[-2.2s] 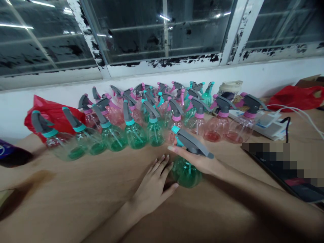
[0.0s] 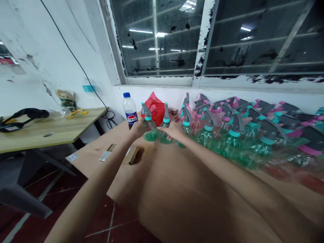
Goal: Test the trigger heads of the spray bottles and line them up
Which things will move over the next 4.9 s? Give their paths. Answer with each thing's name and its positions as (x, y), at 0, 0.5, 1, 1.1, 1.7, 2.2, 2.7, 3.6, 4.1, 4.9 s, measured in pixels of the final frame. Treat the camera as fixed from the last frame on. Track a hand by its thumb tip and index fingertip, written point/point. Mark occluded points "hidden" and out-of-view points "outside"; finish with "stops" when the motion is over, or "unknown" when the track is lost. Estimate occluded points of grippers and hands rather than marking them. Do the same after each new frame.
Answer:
green spray bottle with grey trigger head: (149, 127) (151, 125) (152, 120) stops
green spray bottle with grey trigger head: (166, 128) (171, 141) (243, 197) (272, 213) outside outside outside outside outside outside
left hand: (151, 124)/(149, 121) (155, 126)/(150, 118) (234, 222)/(225, 176) outside/(257, 188) outside outside/(282, 190) outside/(287, 193) outside/(286, 193) outside/(289, 194) outside/(291, 195)
right hand: (158, 127)/(166, 127) (165, 147)/(169, 140) (243, 214)/(237, 188) (271, 231)/(259, 197) outside outside outside outside outside outside

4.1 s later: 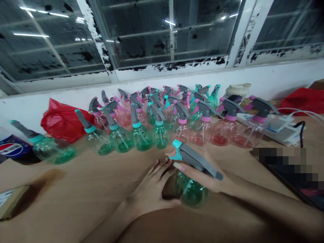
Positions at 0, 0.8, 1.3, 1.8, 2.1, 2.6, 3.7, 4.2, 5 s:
green spray bottle with grey trigger head: (193, 180) (193, 179) (192, 176) (192, 176) (192, 176) (192, 177) (193, 176) (192, 179) (74, 207)
right hand: (177, 167)/(172, 163) (179, 167)/(173, 163) (179, 164)/(172, 154) (179, 163)/(171, 153) (179, 162)/(176, 160) (178, 164)/(172, 154) (181, 165)/(176, 163) (179, 166)/(180, 160) (55, 229)/(57, 180)

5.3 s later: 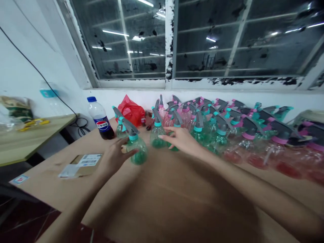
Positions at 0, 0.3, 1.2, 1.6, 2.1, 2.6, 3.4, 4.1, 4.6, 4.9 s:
green spray bottle with grey trigger head: (136, 144) (137, 136) (142, 130) (142, 126) stops
green spray bottle with grey trigger head: (158, 131) (158, 131) (158, 133) (161, 152) (252, 219) (287, 197) (290, 185) (290, 185) (285, 186) (283, 185)
left hand: (138, 148)/(133, 141) (137, 140)/(135, 132) (140, 133)/(140, 130) (139, 135)/(138, 128) outside/(236, 190) (297, 234)/(275, 180) (236, 197)/(233, 171) stops
right hand: (160, 138)/(162, 129) (156, 134)/(161, 124) (153, 130)/(159, 131) (155, 150)/(163, 144) (265, 241)/(261, 213) (300, 187)/(298, 171) (286, 172)/(292, 170) (278, 169)/(276, 163) (276, 167)/(275, 167) (274, 168)/(271, 165)

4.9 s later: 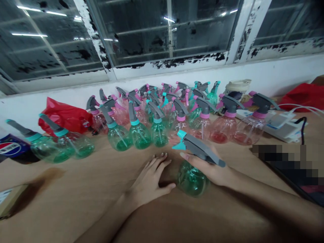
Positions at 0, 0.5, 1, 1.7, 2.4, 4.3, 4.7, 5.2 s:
green spray bottle with grey trigger head: (192, 169) (191, 169) (192, 167) (192, 167) (195, 165) (194, 165) (197, 165) (209, 172)
right hand: (183, 155)/(181, 154) (181, 155)/(178, 152) (184, 153)/(184, 154) (184, 153)/(180, 148) (184, 154)/(180, 137) (182, 153)/(177, 144) (180, 153)/(183, 152) (179, 160)/(181, 141)

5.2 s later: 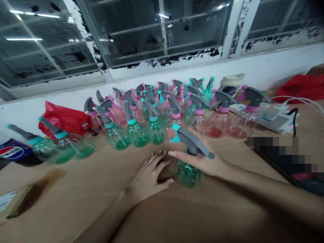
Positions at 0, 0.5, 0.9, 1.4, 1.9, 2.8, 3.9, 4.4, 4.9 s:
green spray bottle with grey trigger head: (188, 161) (191, 163) (168, 179) (78, 216) (88, 154) (93, 142) (93, 137) stops
green spray bottle with grey trigger head: (115, 132) (115, 132) (115, 132) (115, 132) (115, 132) (113, 142) (180, 187) (213, 181) (192, 162)
left hand: (171, 181)/(171, 161) (181, 191)/(176, 159) (174, 186)/(164, 160) (104, 205)/(95, 190) (98, 154)/(87, 146) (98, 143)/(92, 137) (171, 201)/(165, 164) (211, 204)/(199, 165) (171, 175)/(169, 155)
right hand: (172, 155)/(174, 137) (172, 157)/(174, 133) (144, 173)/(153, 148) (86, 228)/(85, 174) (106, 142)/(118, 130) (103, 144)/(116, 137) (175, 201)/(180, 171) (197, 170)/(192, 151) (180, 147)/(177, 139)

